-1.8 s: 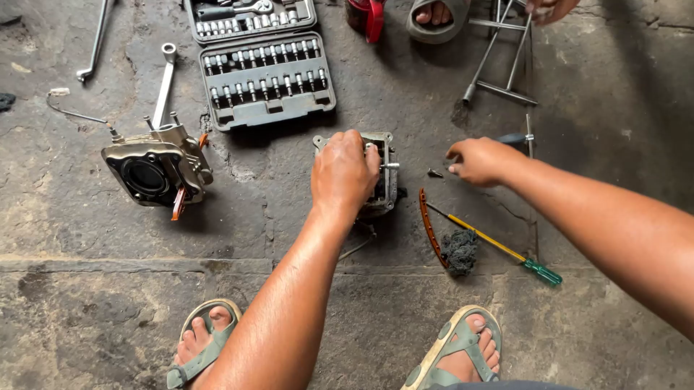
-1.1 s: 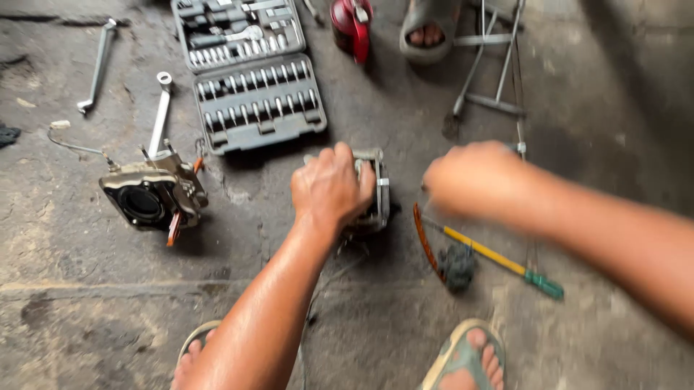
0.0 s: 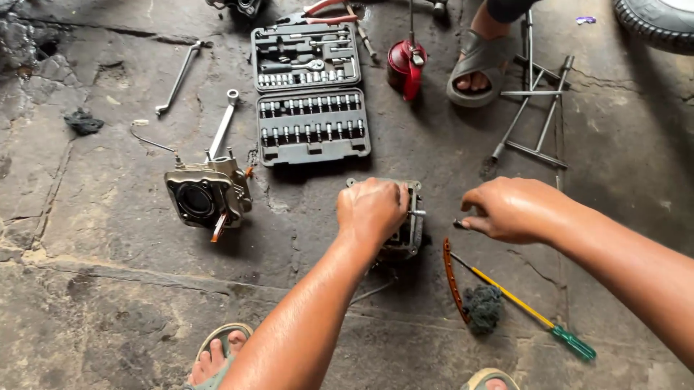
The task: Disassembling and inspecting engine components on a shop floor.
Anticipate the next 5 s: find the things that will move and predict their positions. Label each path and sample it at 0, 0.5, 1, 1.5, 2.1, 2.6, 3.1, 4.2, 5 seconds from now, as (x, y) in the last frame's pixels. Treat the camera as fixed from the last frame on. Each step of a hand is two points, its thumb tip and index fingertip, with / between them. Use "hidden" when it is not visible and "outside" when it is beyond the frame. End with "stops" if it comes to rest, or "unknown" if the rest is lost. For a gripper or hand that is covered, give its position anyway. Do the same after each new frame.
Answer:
forked metal retaining plate: hidden hidden (385, 206) (385, 206) (385, 206) (375, 201) (375, 202) (369, 201) (368, 201)
left hand: (405, 185)/(389, 204) (400, 176)/(391, 194) (408, 189)/(389, 169) (378, 235)/(373, 188) (381, 232)/(368, 210) (380, 228)/(366, 221) (378, 226)/(367, 224) stops
right hand: (468, 227)/(471, 210) (440, 213)/(440, 195) (443, 207)/(446, 208) (420, 229)/(418, 190) (391, 226)/(387, 189) (388, 224)/(389, 188) (379, 219)/(392, 189) stops

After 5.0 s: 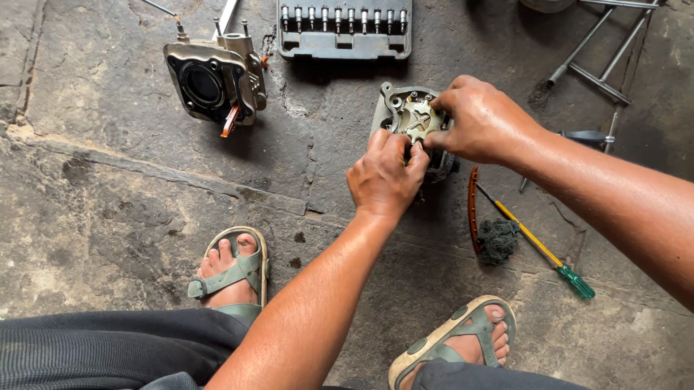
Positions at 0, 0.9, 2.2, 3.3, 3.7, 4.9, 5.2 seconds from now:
yellow screwdriver with green handle: (536, 242) (536, 242) (538, 245) (509, 228) (480, 222) (477, 232) (462, 277)
forked metal retaining plate: (419, 119) (424, 120) (447, 135) (445, 138) (447, 138) (447, 141) (439, 138)
left hand: (419, 147)/(407, 150) (421, 155)/(411, 141) (414, 156)/(412, 148) (414, 164)/(413, 152) (418, 165)/(412, 153) (424, 169)/(428, 133) (427, 134)/(424, 114)
right hand: (429, 143)/(440, 107) (436, 148)/(444, 112) (526, 244)/(527, 231) (475, 211)/(470, 195) (464, 213)/(459, 209) (461, 222)/(456, 221) (444, 260)/(445, 258)

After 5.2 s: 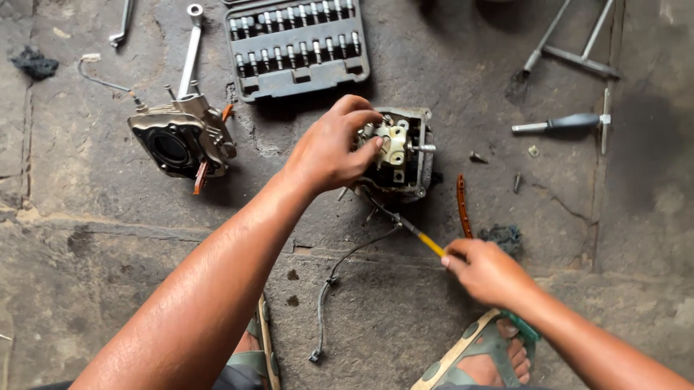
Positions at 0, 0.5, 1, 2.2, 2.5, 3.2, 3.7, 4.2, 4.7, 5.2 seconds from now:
yellow screwdriver with green handle: (466, 273) (460, 263) (460, 263) (460, 263) (460, 263) (460, 263) (460, 263) (460, 263) (460, 263) (519, 268)
forked metal retaining plate: (393, 142) (398, 145) (388, 147) (392, 140) (395, 135) (392, 134) (394, 134) (395, 134) (400, 130) (407, 133)
left hand: (381, 139)/(378, 117) (392, 119)/(382, 117) (387, 115)/(387, 120) (384, 126)/(387, 117) (394, 128)/(384, 116) (387, 123)/(385, 111) (392, 122)/(386, 112) (391, 119)/(390, 110) (393, 118)/(389, 111) (398, 123)/(395, 114)
right hand: (444, 257)/(448, 254) (414, 191)/(407, 128) (397, 171)/(389, 130) (385, 123)/(393, 115) (392, 118)/(395, 111) (386, 115)/(398, 109) (391, 121)/(402, 108) (387, 123)/(402, 109) (455, 197)/(471, 190) (502, 266)/(507, 256)

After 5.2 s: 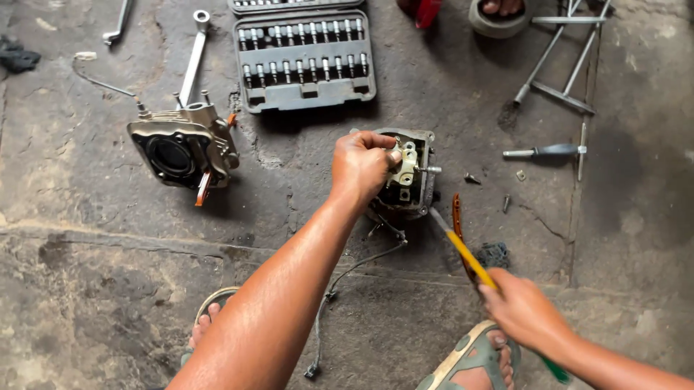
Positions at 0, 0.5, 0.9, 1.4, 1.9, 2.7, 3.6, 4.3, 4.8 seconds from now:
yellow screwdriver with green handle: (493, 290) (438, 271) (447, 273) (428, 273) (448, 265) (432, 252) (406, 267) (411, 267) (420, 269)
right hand: (477, 289)/(479, 281) (427, 248)/(421, 260) (429, 232)/(420, 247) (416, 233)/(408, 251) (428, 231)/(421, 242) (424, 238)/(415, 245) (405, 236)/(389, 243) (410, 236)/(403, 247) (417, 234)/(412, 251)

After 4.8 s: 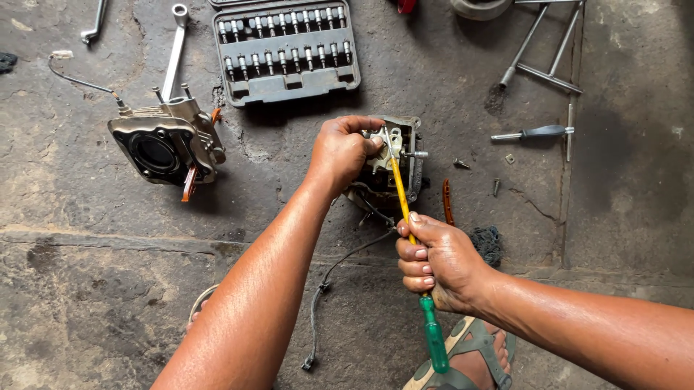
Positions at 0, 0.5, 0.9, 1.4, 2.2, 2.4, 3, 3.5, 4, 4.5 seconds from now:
yellow screwdriver with green handle: (415, 249) (408, 247) (447, 250) (465, 275) (462, 290) stops
forked metal retaining plate: (386, 148) (387, 147) (379, 153) (377, 155) (418, 163) (432, 221) (433, 239) (433, 239) (426, 241) (426, 243)
left hand: (381, 139)/(384, 126) (378, 141)/(381, 127) (371, 139)/(373, 127) (370, 146)/(373, 137) (413, 151)/(409, 146) (371, 174)/(358, 190) (369, 172)/(368, 179) (365, 165)/(360, 169) (372, 118)/(376, 111) (362, 122)/(375, 120)
right hand: (412, 215)/(407, 233) (404, 213)/(401, 238) (436, 246)/(448, 269) (466, 284)/(476, 281) (430, 181)/(427, 170) (439, 221)/(439, 211) (442, 241)/(440, 235) (443, 242)/(441, 238) (440, 241)/(434, 237) (436, 240)/(431, 235)

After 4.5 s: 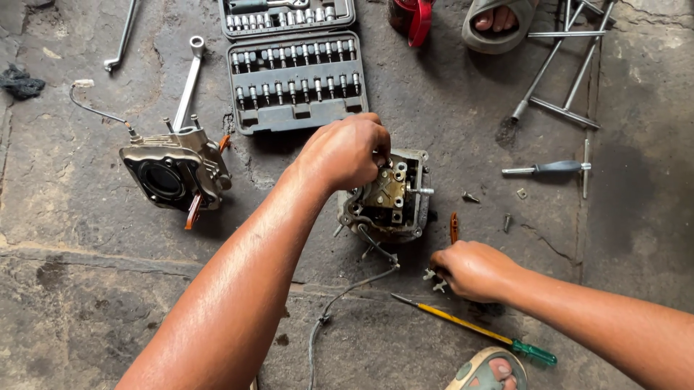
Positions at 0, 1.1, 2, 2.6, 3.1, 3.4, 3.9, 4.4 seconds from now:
left hand: (369, 161)/(382, 158) (389, 200)/(385, 170) (377, 172)/(380, 163) (384, 236)/(389, 146) (371, 224)/(359, 206) (377, 222)/(361, 222) (384, 221)/(370, 224) (397, 216)/(380, 156)
right hand: (447, 276)/(443, 270) (437, 283)/(440, 281) (437, 284)/(429, 276) (425, 205)/(427, 182) (434, 216)/(436, 191) (423, 225)/(423, 210) (418, 214)/(422, 204) (419, 210)/(420, 187)

